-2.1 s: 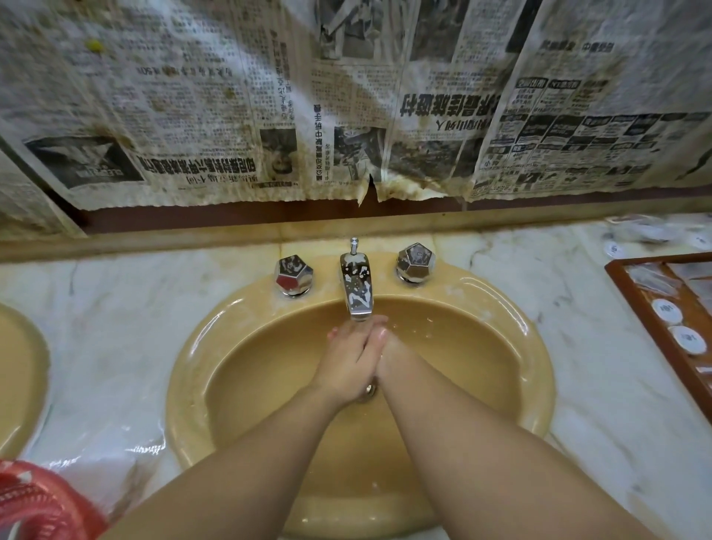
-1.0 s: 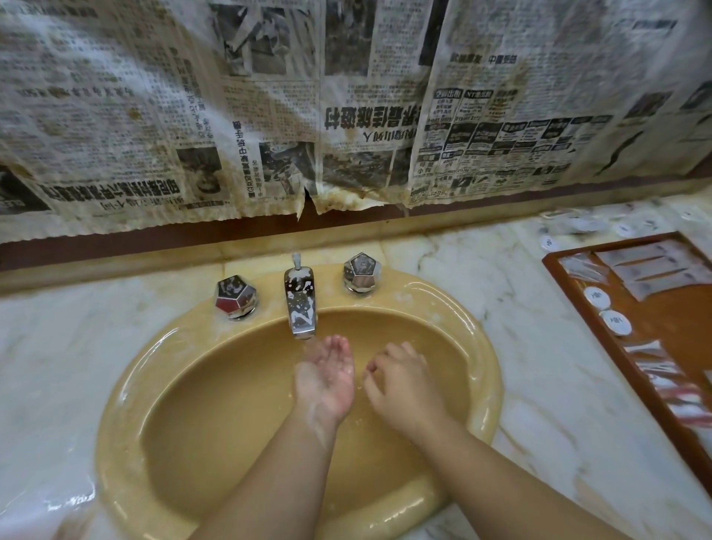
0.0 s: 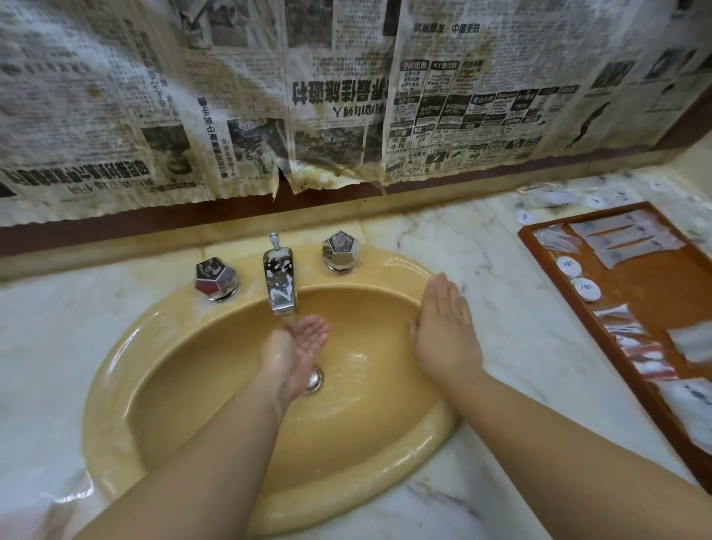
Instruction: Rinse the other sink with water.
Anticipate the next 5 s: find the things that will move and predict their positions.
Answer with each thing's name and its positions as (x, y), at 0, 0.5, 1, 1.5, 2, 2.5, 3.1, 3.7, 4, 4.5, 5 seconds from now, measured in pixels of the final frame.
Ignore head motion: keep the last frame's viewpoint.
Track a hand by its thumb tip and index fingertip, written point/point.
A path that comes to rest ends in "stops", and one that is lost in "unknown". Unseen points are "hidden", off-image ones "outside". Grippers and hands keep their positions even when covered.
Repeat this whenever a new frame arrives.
left hand: (301, 326)/(317, 323) (306, 313)/(318, 313) (312, 317)/(323, 309) (333, 315)/(346, 301) (427, 256)/(436, 255) (290, 316)/(311, 309) (311, 331)/(325, 336) (293, 326)/(305, 321) (319, 330)/(334, 315) (427, 259)/(439, 253) (287, 313)/(307, 301)
right hand: (415, 319)/(437, 281) (316, 367)/(312, 377) (323, 296)/(285, 312) (379, 350)/(375, 328) unknown

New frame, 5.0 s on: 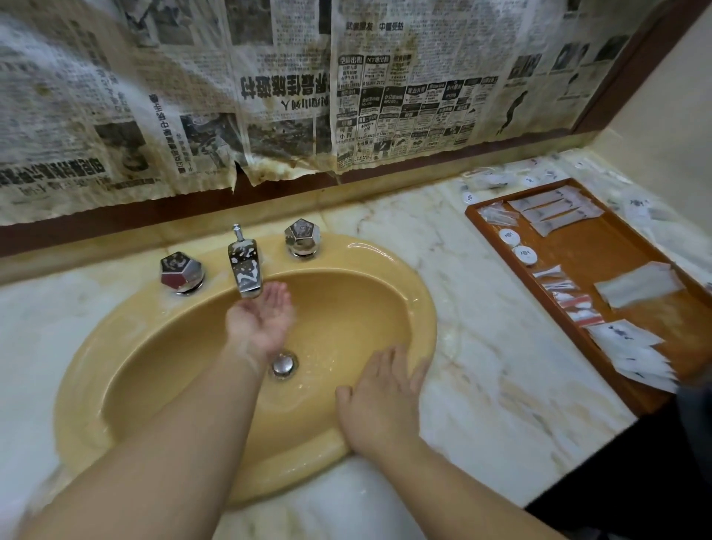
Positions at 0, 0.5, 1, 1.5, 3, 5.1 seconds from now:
left hand: (256, 301)/(274, 287) (324, 368)/(336, 385) (254, 307)/(275, 298) (272, 387)/(276, 412) (173, 326)/(162, 290) (228, 338)/(232, 349)
right hand: (352, 384)/(380, 354) (346, 422)/(358, 433) (286, 401)/(293, 406) (247, 461)/(265, 479) (105, 297)/(91, 304) unknown

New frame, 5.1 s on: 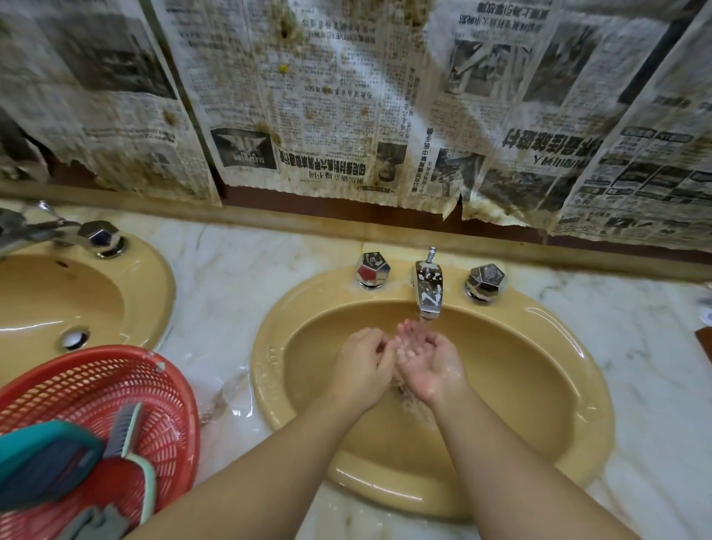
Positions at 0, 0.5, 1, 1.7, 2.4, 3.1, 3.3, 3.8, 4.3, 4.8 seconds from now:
left hand: (392, 343)/(390, 354) (343, 301)/(341, 273) (311, 360)/(283, 316) (313, 398)/(290, 352) (325, 439)/(327, 424) (421, 399)/(431, 410) (396, 363)/(418, 364) (398, 339)/(411, 331) (387, 267)/(404, 271) (416, 321)/(427, 321)

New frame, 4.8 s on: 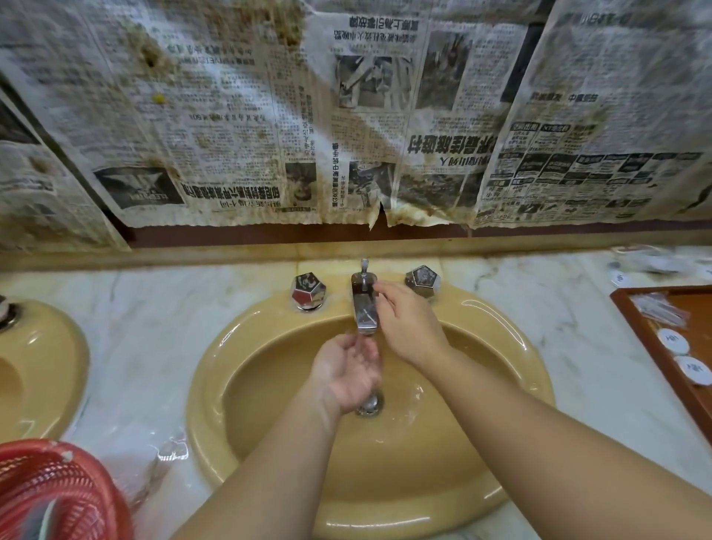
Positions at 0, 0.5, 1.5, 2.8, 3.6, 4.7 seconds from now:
left hand: (359, 337)/(369, 336) (370, 270)/(386, 273) (331, 342)/(338, 333) (330, 310)/(334, 306) (357, 325)/(370, 324) (336, 291)/(351, 295)
right hand: (380, 298)/(375, 285) (366, 332)/(381, 277) (400, 345)/(394, 303) (405, 351)/(413, 302) (408, 349)/(410, 304) (382, 336)/(436, 296)

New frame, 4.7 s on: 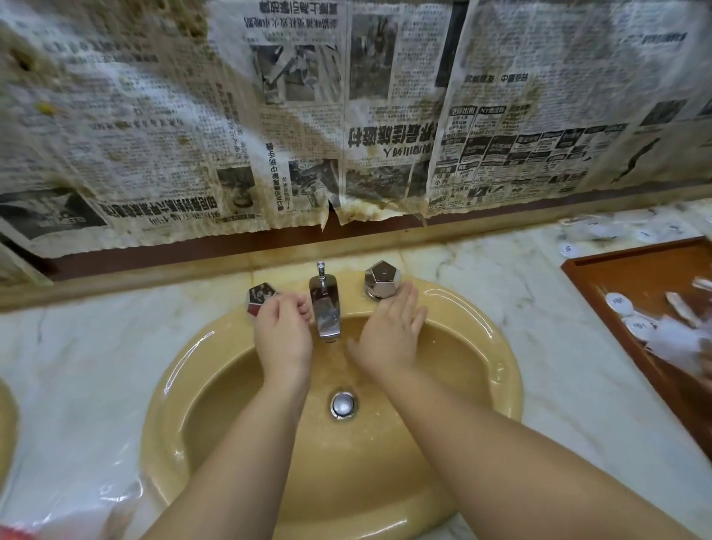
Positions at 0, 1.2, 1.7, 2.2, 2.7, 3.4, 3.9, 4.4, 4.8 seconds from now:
left hand: (291, 301)/(308, 303) (288, 300)/(308, 300) (291, 362)/(296, 359) (307, 347)/(307, 325) (317, 334)/(299, 287) (292, 378)/(279, 332) unknown
right hand: (348, 338)/(398, 289) (345, 332)/(349, 276) (348, 345)/(338, 345) (317, 344)/(297, 337) (364, 304)/(335, 303) (343, 359)/(330, 349) (327, 275)/(304, 280) (382, 314)/(365, 313) (363, 344)/(362, 316)

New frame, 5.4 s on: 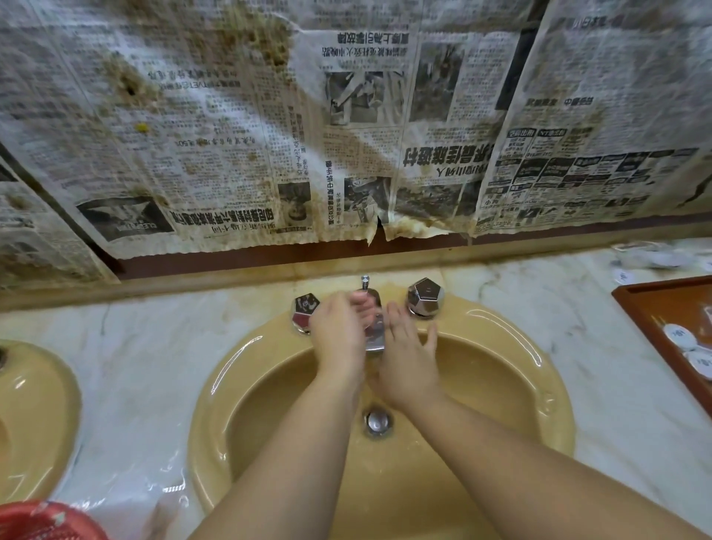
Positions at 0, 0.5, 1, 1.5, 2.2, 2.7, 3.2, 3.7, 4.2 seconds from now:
left hand: (350, 307)/(369, 300) (367, 357)/(390, 361) (300, 375)/(300, 373) (313, 370)/(291, 326) (320, 409)/(327, 387) (360, 397)/(378, 396) (352, 359)/(365, 352) (346, 386)/(360, 387) (271, 297)/(293, 288)
right hand: (376, 354)/(385, 303) (406, 367)/(397, 338) (375, 374)/(364, 369) (338, 365)/(322, 372) (374, 375)/(363, 363) (400, 390)/(382, 393) (400, 358)/(379, 353) (385, 387)/(368, 381) (325, 268)/(307, 271)

